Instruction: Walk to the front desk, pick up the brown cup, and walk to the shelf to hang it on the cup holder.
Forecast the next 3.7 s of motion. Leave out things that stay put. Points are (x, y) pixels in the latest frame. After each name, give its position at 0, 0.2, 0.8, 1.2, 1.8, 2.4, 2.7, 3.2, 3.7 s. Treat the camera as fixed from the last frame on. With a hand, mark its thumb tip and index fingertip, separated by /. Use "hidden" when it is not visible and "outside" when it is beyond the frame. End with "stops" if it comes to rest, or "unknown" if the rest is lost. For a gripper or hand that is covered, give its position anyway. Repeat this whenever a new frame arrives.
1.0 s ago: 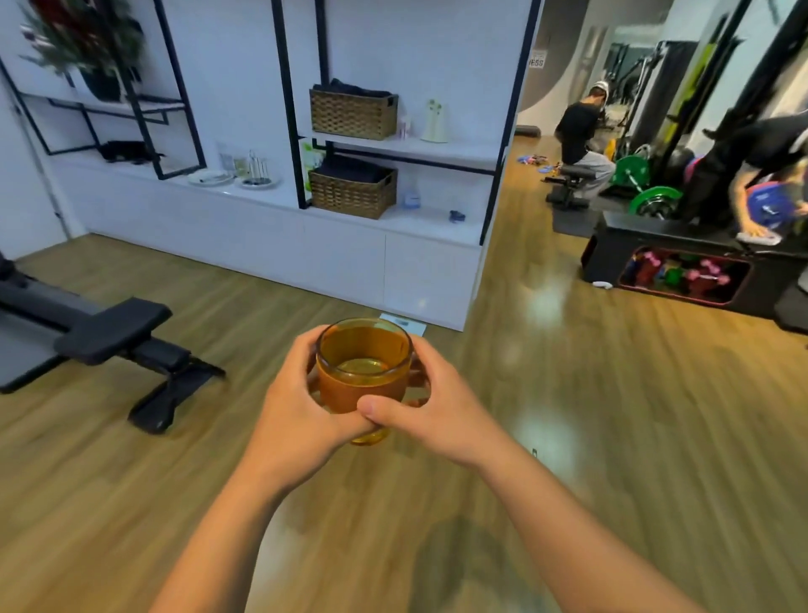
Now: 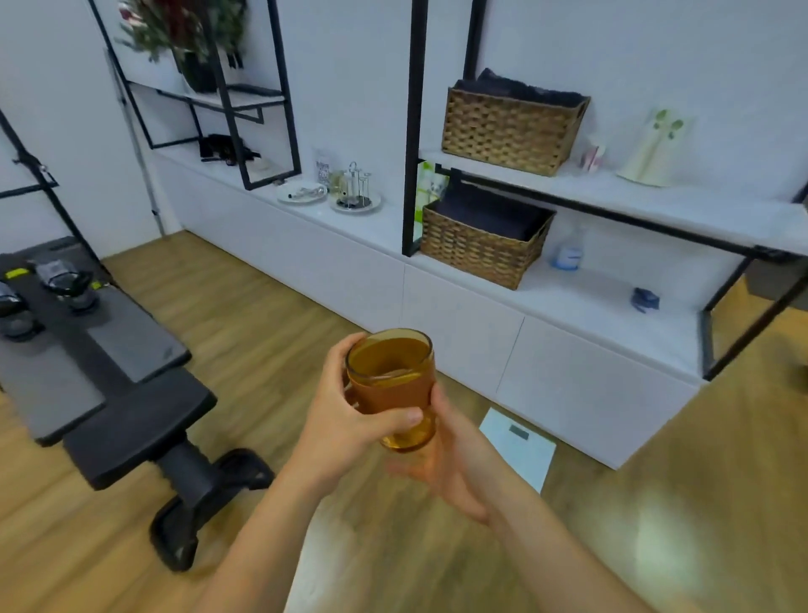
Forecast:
brown glass cup: (394, 387) (377, 296) (319, 176) (317, 170) (327, 147) (363, 160) (362, 170) (363, 181) (361, 184)
left hand: (423, 420)/(374, 333) (394, 313)/(361, 259) (325, 164)/(301, 166) (308, 157)/(305, 171) (315, 152)/(305, 152) (330, 161)/(327, 161) stops
right hand: (425, 381)/(389, 381) (400, 296)/(361, 308) (332, 171)/(315, 187) (322, 164)/(322, 176) (327, 138)/(336, 141) (359, 157)/(368, 153) (357, 168)/(367, 165) (357, 182)/(367, 175) (356, 186)/(366, 178)

